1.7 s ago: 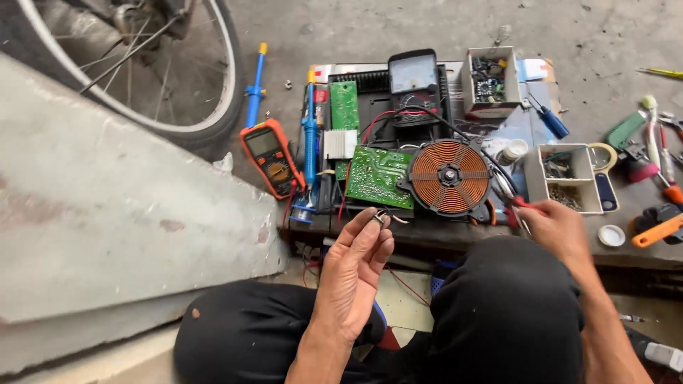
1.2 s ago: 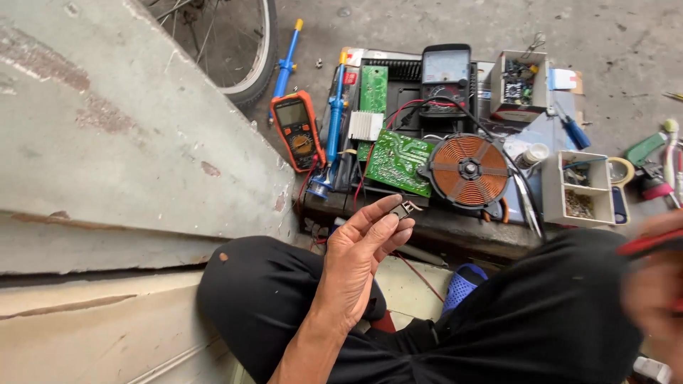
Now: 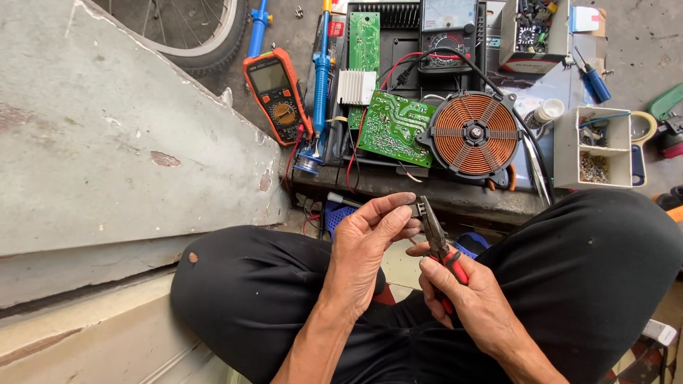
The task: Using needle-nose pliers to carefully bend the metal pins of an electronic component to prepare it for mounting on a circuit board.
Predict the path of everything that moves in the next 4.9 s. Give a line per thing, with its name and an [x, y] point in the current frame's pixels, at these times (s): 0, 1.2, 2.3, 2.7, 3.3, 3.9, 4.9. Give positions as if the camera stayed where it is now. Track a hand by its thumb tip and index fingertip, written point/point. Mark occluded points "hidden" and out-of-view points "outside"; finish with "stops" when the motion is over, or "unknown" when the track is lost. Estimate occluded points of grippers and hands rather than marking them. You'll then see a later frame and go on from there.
red-handled needle-nose pliers: [444, 254] [443, 247] [438, 244] stops
right hand: [428, 263]/[409, 253] [426, 258]/[417, 244] [425, 255]/[425, 242] [425, 256]/[424, 235] [423, 252]/[416, 252] [427, 256]/[425, 235] [427, 251]/[422, 249]

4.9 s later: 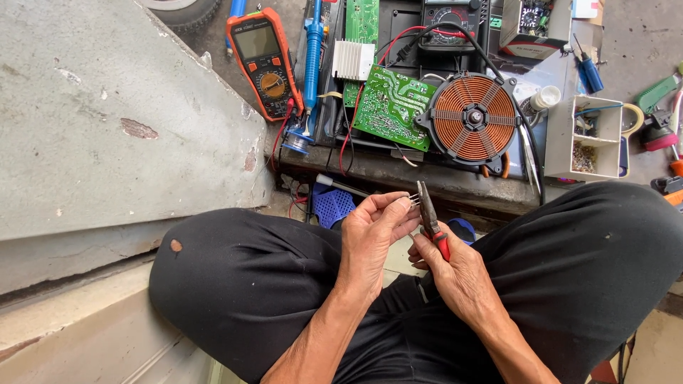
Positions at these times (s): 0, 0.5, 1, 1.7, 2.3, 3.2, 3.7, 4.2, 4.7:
left hand: [404, 206]/[406, 199] [391, 200]/[394, 190] [392, 199]/[395, 190] stops
right hand: [418, 240]/[412, 238] [418, 256]/[415, 246] [417, 254]/[416, 239] [417, 254]/[415, 237] [417, 252]/[416, 235] [420, 252]/[419, 228] [423, 249]/[426, 223] [426, 249]/[427, 223] [439, 251]/[439, 218]

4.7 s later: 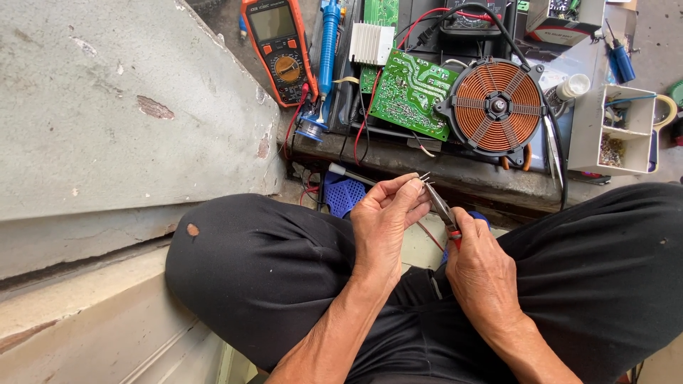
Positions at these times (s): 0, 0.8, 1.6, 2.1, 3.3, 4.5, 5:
red-handled needle-nose pliers: [451, 227] [452, 225] [499, 226] [485, 239] [489, 244] stops
small black three-pin transistor: [419, 181] [418, 183] [433, 180] [439, 191] [445, 199] stops
left hand: [414, 187]/[415, 180] [414, 186]/[414, 181] [428, 189]/[433, 169] [435, 190]/[441, 173] [442, 196]/[450, 182] stops
right hand: [455, 244]/[456, 210] [461, 240]/[461, 206] [481, 241]/[473, 227] [478, 258]/[473, 222] [480, 262]/[473, 227] [492, 264]/[485, 223] [485, 263]/[476, 224]

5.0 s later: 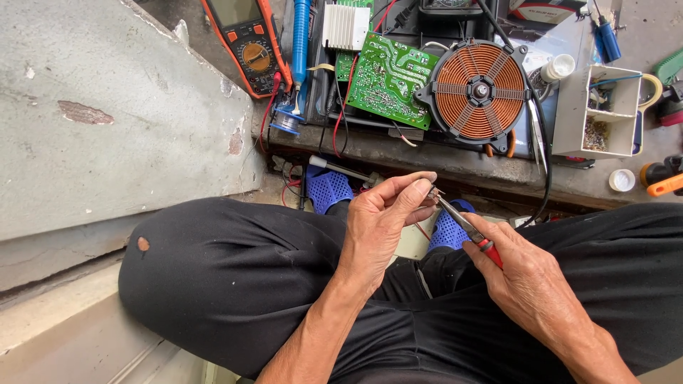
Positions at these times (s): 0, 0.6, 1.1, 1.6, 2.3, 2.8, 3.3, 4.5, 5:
red-handled needle-nose pliers: [478, 237] [477, 237] [476, 235] [475, 234] [472, 231] [519, 219] [515, 214] [515, 219] [504, 212]
small black three-pin transistor: [431, 192] [433, 193] [434, 189] [432, 185] [427, 182] [436, 186] [438, 194] [448, 201] [445, 210]
left hand: [423, 189]/[432, 176] [428, 192]/[433, 176] [429, 194]/[433, 175] [433, 195]/[436, 176] [432, 194]/[433, 173] [435, 202]/[435, 181] [438, 208]/[441, 191] [437, 210]/[443, 198] [445, 216]/[439, 206]
right hand: [472, 255]/[462, 215] [470, 254]/[465, 218] [469, 253]/[463, 219] [471, 252]/[466, 221] [473, 250]/[472, 214] [491, 228]/[484, 207] [477, 222]/[484, 192] [479, 227]/[484, 199] [474, 224]/[472, 193]

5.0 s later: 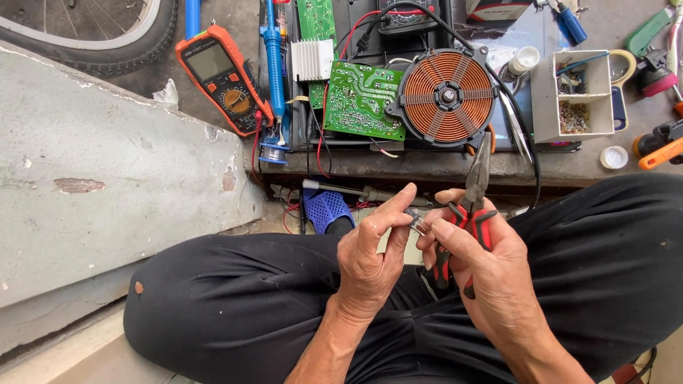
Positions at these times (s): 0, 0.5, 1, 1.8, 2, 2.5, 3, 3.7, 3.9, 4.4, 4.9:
red-handled needle-nose pliers: [471, 209] [465, 209] [464, 211] [461, 210] [461, 211] [460, 209] [463, 206] [472, 245] [458, 249] [450, 236] [431, 232]
small black three-pin transistor: [413, 218] [417, 225] [417, 225] [418, 228] [418, 229] [415, 225] [421, 219] [387, 197] [380, 194] [373, 197] [374, 199]
left hand: [416, 223]/[403, 216] [415, 230]/[413, 218] [411, 231]/[413, 210] [412, 234]/[415, 222] [411, 233]/[413, 224] [412, 231]/[407, 218] [416, 234]/[411, 215] [385, 206]/[394, 191] [381, 202]/[390, 187] [366, 195]/[377, 172] [369, 197]/[373, 182]
right hand: [442, 226]/[439, 195] [433, 235]/[435, 198] [432, 240]/[434, 200] [432, 241]/[430, 200] [432, 243]/[431, 200] [431, 242]/[430, 200] [438, 229]/[434, 195] [456, 257]/[437, 256] [452, 267]/[428, 260] [442, 255]/[436, 251] [429, 255]/[426, 224]

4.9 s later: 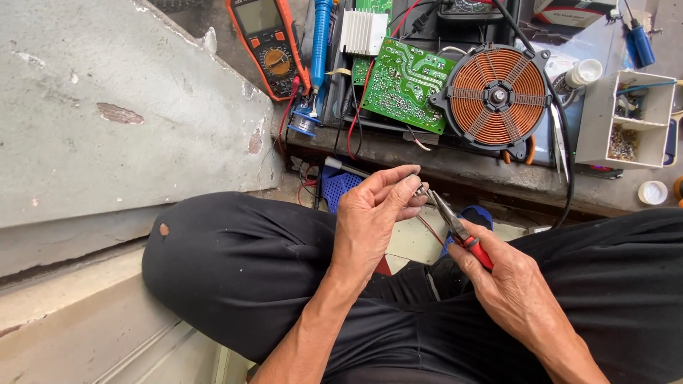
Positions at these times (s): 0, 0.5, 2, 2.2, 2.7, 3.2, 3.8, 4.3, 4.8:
left hand: [414, 185]/[417, 172] [413, 186]/[416, 171] [418, 190]/[421, 174] [420, 192]/[423, 178] [423, 191]/[426, 176] [424, 190]/[427, 176] [430, 198]/[428, 181] [427, 194]/[426, 182] [425, 194]/[423, 182]
right hand: [457, 257]/[457, 226] [456, 258]/[457, 226] [456, 255]/[452, 221] [458, 255]/[455, 221] [467, 252]/[467, 218] [469, 252]/[467, 218] [472, 252]/[470, 217] [471, 249]/[470, 213] [468, 246]/[471, 212]

